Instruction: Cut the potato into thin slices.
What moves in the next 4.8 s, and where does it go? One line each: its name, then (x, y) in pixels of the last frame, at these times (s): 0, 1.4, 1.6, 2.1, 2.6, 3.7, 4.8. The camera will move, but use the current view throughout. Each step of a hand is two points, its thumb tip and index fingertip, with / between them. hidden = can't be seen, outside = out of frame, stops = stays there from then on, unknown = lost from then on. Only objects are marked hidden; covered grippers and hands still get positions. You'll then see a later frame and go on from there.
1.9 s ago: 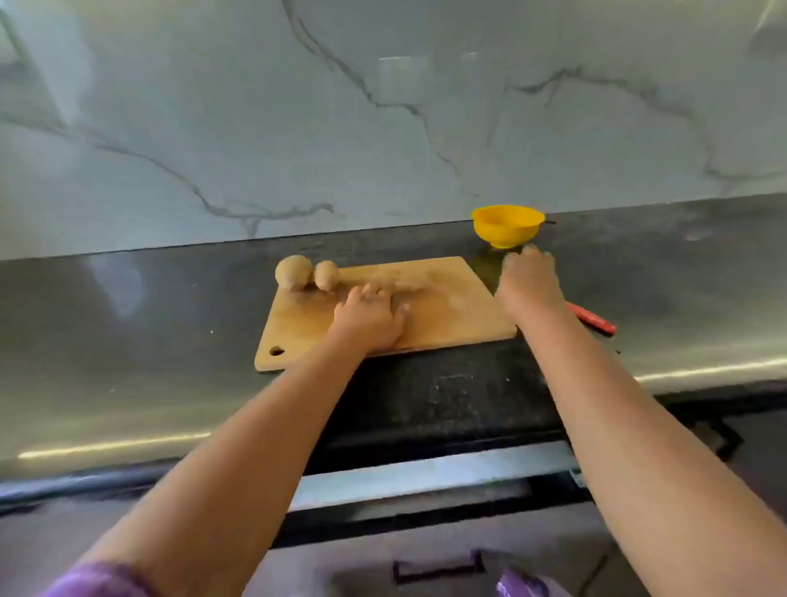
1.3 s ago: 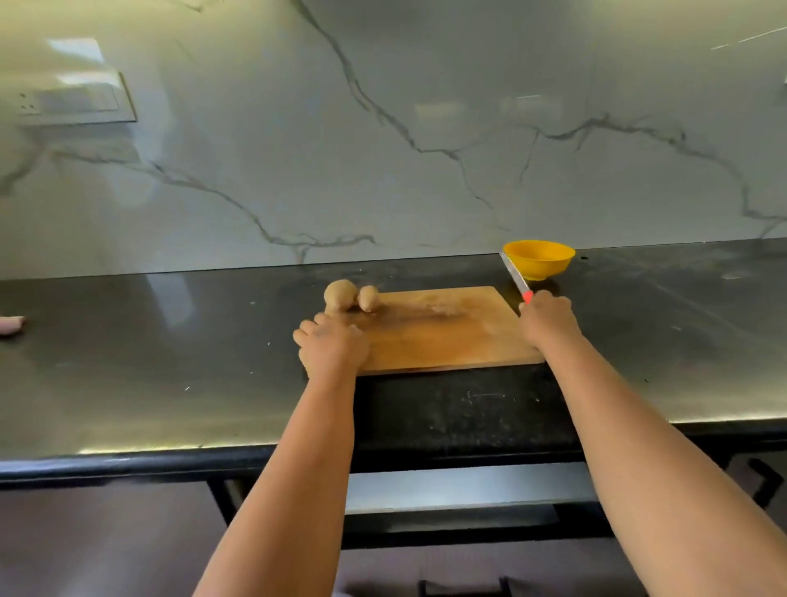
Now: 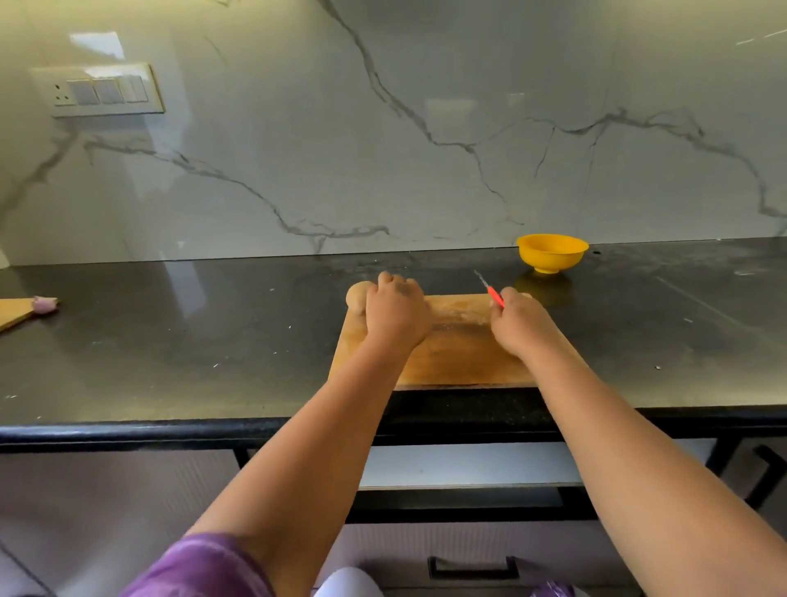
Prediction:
red-handled knife: (493, 293) (513, 312) (505, 321) (491, 310) (514, 319) (506, 319) (479, 304)
left hand: (418, 296)/(405, 291) (475, 312)/(465, 296) (475, 315)/(465, 296) stops
right hand: (495, 296)/(501, 304) (520, 322)/(526, 328) (517, 328)/(507, 326) (507, 323)/(500, 317) (528, 332)/(523, 335) (521, 329)/(511, 323) (495, 324)/(490, 316)

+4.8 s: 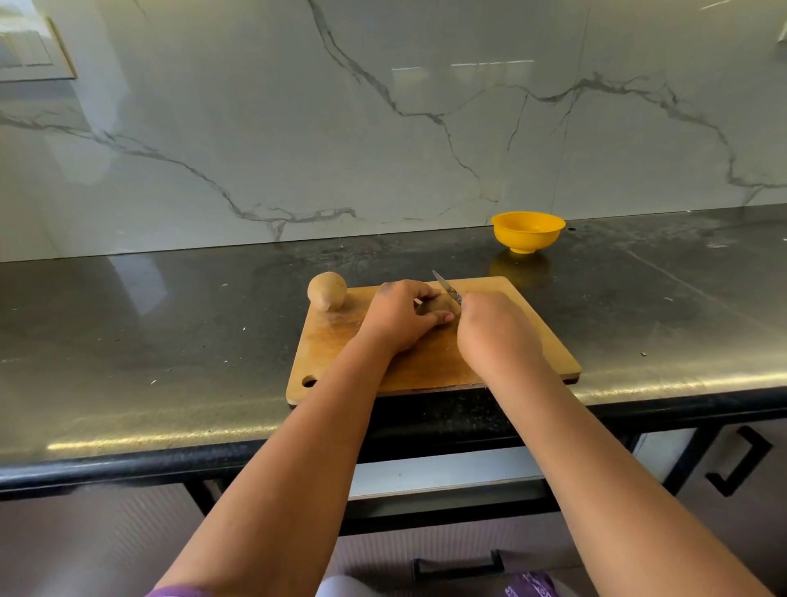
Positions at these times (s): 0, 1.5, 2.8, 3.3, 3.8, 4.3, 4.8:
red-handled knife: (455, 295) (477, 315) (470, 319) (464, 331) (494, 312) (461, 321) (457, 312)
right hand: (474, 317)/(468, 307) (488, 324)/(483, 327) (483, 336)/(479, 329) (481, 360)/(479, 332) (511, 320)/(502, 322) (474, 332)/(469, 321) (477, 330)/(473, 318)

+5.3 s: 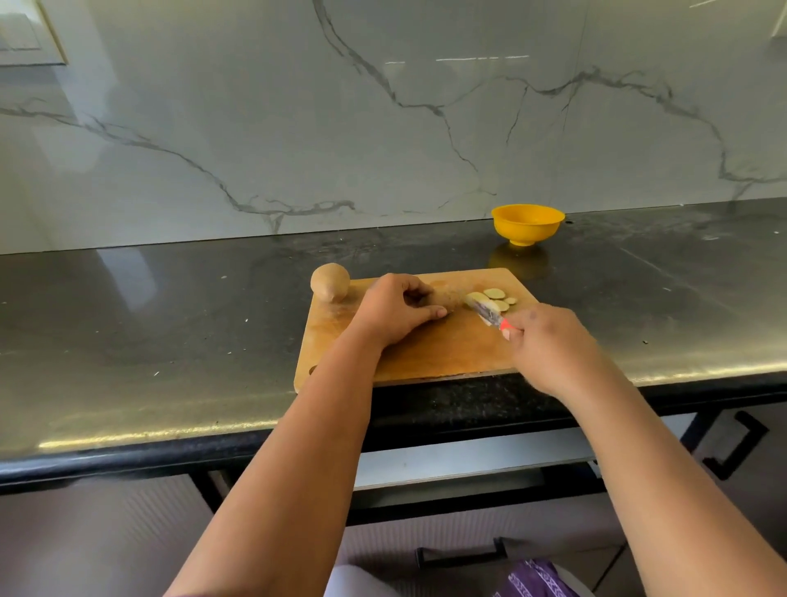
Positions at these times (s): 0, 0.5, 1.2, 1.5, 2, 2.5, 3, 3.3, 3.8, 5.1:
red-handled knife: (498, 321) (465, 307) (455, 304) (467, 321) (502, 320) (505, 300) (514, 312) (513, 319) (466, 311) (479, 315)
right hand: (514, 333)/(509, 332) (484, 323)/(475, 309) (473, 328)/(469, 302) (488, 342)/(483, 324) (513, 320)/(504, 319) (519, 302)/(508, 298) (527, 312)/(513, 311) (524, 316)/(511, 319) (478, 321)/(471, 309) (490, 319)/(481, 307)

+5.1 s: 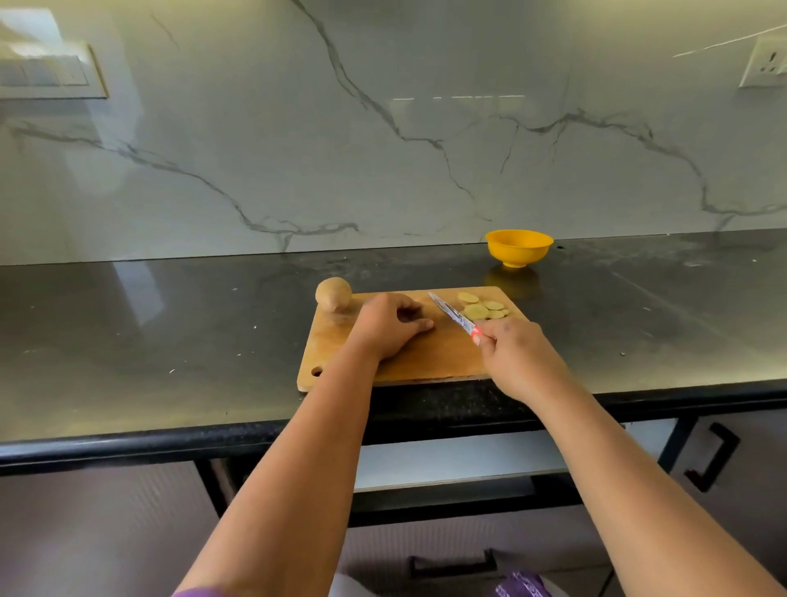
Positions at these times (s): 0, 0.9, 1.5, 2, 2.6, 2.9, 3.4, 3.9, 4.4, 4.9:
red-handled knife: (467, 325) (480, 340) (450, 325) (430, 307) (439, 323) (464, 336) (490, 299) (449, 323) (434, 315) (456, 338)
left hand: (432, 320)/(418, 303) (431, 320)/(419, 303) (430, 319)/(418, 303) (427, 321)/(420, 314) (430, 320)/(423, 311) (428, 320)/(419, 306) (431, 323)/(421, 310) (431, 322)/(421, 311) (427, 324)/(422, 320) (432, 322)/(421, 313)
right hand: (476, 328)/(470, 318) (495, 344)/(499, 346) (466, 336)/(460, 314) (450, 341)/(444, 321) (458, 350)/(451, 327) (487, 357)/(481, 350) (504, 303)/(496, 303) (458, 335)/(457, 328) (452, 344)/(448, 331) (481, 364)/(476, 355)

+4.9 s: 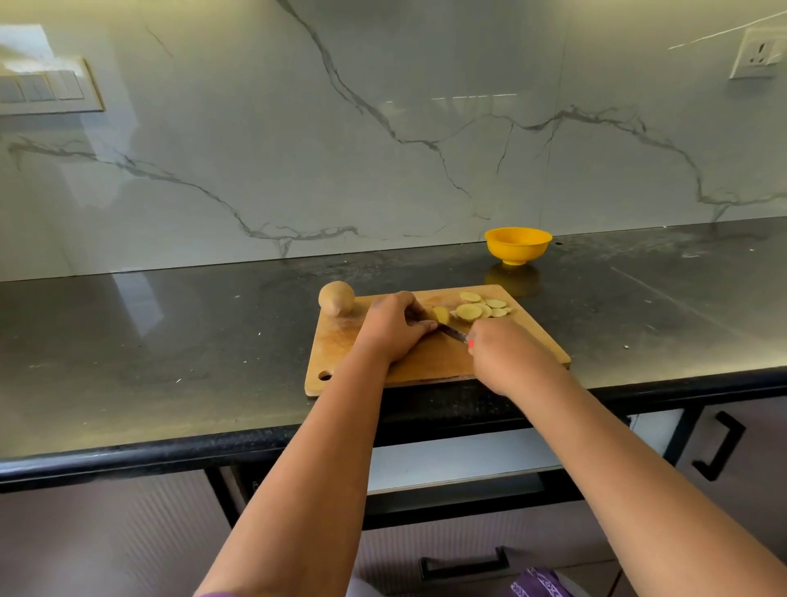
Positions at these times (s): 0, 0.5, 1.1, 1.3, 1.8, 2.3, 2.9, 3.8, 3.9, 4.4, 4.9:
red-handled knife: (461, 337) (494, 310) (463, 320) (458, 326) (452, 318) (437, 319) (450, 321) (434, 312) (437, 312) (451, 314) (436, 309)
left hand: (436, 322)/(425, 314) (439, 316)/(429, 311) (424, 298)/(427, 307) (432, 300)/(431, 301) (430, 296)/(431, 300) (420, 301)/(426, 306) (424, 301)/(426, 294) (429, 305)/(427, 299) (429, 304)/(426, 297) (419, 302)/(423, 296) (421, 302)/(427, 303)
right hand: (487, 362)/(481, 353) (505, 310)/(495, 310) (472, 329)/(466, 317) (467, 337)/(463, 328) (460, 323)/(455, 305) (453, 344)/(446, 325) (464, 330)/(455, 303) (448, 334)/(442, 320) (447, 335)/(441, 320) (461, 320)/(456, 300) (457, 326)/(450, 291)

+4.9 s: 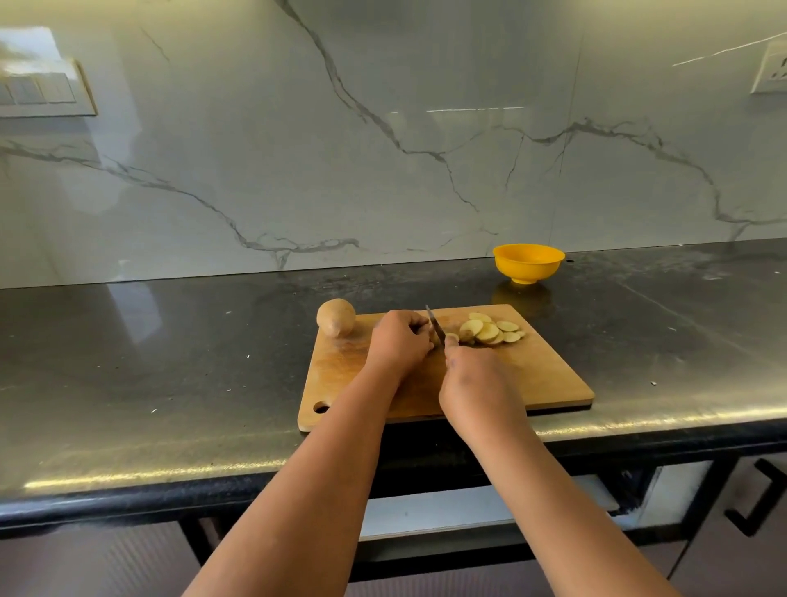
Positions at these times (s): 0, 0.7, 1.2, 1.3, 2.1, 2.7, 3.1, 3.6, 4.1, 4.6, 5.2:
red-handled knife: (441, 336) (473, 338) (495, 340) (500, 327) (517, 312) (536, 307) (534, 309) (471, 301) (492, 309) (482, 328) (460, 331)
large round potato: (336, 318) (336, 318) (336, 318) (336, 318) (336, 318) (336, 318) (336, 318) (339, 315) (422, 330) (432, 332) (433, 330)
thin potato slices: (489, 329) (489, 329) (489, 329) (489, 329) (501, 331) (503, 334) (512, 335) (503, 331) stops
left hand: (425, 326)/(432, 326) (427, 326)/(428, 322) (431, 323)/(422, 315) (438, 331)/(425, 316) (481, 333)/(436, 309) (459, 326)/(437, 315) (472, 331)/(458, 325) (376, 312)/(312, 297) (430, 356)/(428, 318) (453, 342)/(437, 305) (448, 334)/(434, 306)
right hand: (465, 356)/(458, 316) (445, 373)/(442, 349) (510, 345)/(494, 328) (513, 336)/(499, 315) (528, 325)/(523, 301) (544, 319)/(545, 294) (544, 325)/(544, 298) (484, 320)/(477, 286) (500, 322)/(498, 297) (495, 347)/(487, 325) (483, 356)/(474, 328)

